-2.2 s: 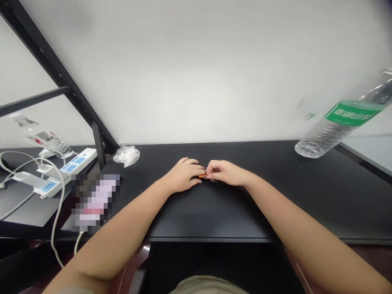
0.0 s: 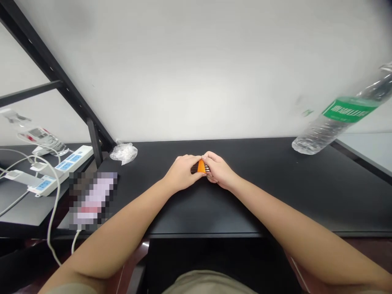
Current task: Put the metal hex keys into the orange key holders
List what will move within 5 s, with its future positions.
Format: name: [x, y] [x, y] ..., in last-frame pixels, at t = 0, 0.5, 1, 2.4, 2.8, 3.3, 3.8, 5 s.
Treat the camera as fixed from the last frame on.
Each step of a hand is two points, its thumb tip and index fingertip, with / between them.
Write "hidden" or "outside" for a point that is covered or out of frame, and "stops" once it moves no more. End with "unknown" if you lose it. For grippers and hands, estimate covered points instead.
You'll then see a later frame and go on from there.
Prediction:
orange hex key holder: [201, 167] [199, 173] [198, 173] [193, 173] [193, 171] stops
largest metal hex key: [206, 173] [206, 177] [208, 179] [210, 185] [210, 185] [210, 185] [210, 185] [220, 198]
large metal hex key: hidden [206, 175] [207, 176] [210, 180] [210, 180] [210, 180] [206, 177] [210, 182]
medium metal hex key: hidden hidden [207, 173] hidden [214, 177] stops
left hand: [205, 174]/[205, 164] [203, 181]/[200, 174] [197, 179]/[198, 171] [194, 181]/[196, 172] [196, 179]/[195, 171] stops
right hand: [202, 156]/[205, 163] [202, 163]/[207, 169] [203, 166]/[213, 174] [212, 177]/[220, 181] [220, 173]/[221, 176] [222, 185]/[223, 184] [221, 180]/[217, 184] [232, 207]/[229, 199]

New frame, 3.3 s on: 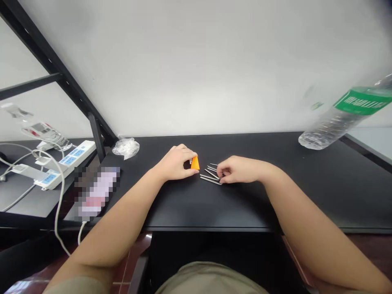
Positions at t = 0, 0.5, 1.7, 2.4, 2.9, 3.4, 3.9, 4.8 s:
largest metal hex key: [211, 180] [211, 180] [221, 192] [211, 163] [209, 158] [202, 164] [195, 164] [195, 165]
large metal hex key: [211, 174] [208, 171] [212, 176] [212, 176] [212, 176] [212, 176] [210, 175] [207, 156]
left hand: [197, 171]/[196, 165] [199, 172]/[197, 165] [199, 172]/[198, 164] [198, 166]/[196, 158] [197, 164]/[195, 157] [199, 167]/[194, 161] stops
right hand: [224, 179]/[224, 178] [223, 175]/[218, 178] [233, 201]/[231, 193] [222, 168]/[224, 168] [218, 160]/[222, 163] [210, 163]/[213, 169] [222, 181]/[223, 184] [216, 154]/[214, 159]

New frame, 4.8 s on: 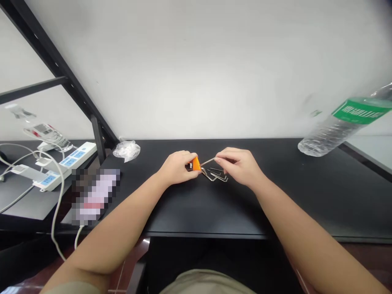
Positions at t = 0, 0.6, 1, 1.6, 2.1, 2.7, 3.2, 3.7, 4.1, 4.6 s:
large metal hex key: [209, 161] [200, 167] [198, 164] [199, 163] [198, 166] stops
medium metal hex key: [209, 176] [209, 176] [207, 175] [211, 160] [207, 165] [204, 166] [202, 166] [198, 164] stops
thin metal hex key: [218, 176] [218, 176] [218, 176] [218, 176] [218, 176] [218, 176] [218, 176] [215, 175] [213, 166] [209, 164]
left hand: [200, 171]/[193, 167] [199, 172]/[200, 166] [198, 169]/[201, 156] [199, 168]/[201, 155] [200, 171]/[204, 158] [201, 174]/[204, 166] [204, 174]/[205, 167] [200, 171]/[203, 159] stops
right hand: [217, 159]/[215, 164] [207, 170]/[203, 174] [215, 180]/[215, 182] [222, 168]/[221, 170] [219, 170]/[220, 174] [211, 168]/[207, 172] [207, 169]/[206, 169] [225, 178]/[226, 180] [219, 171]/[219, 174] [215, 167]/[211, 171]

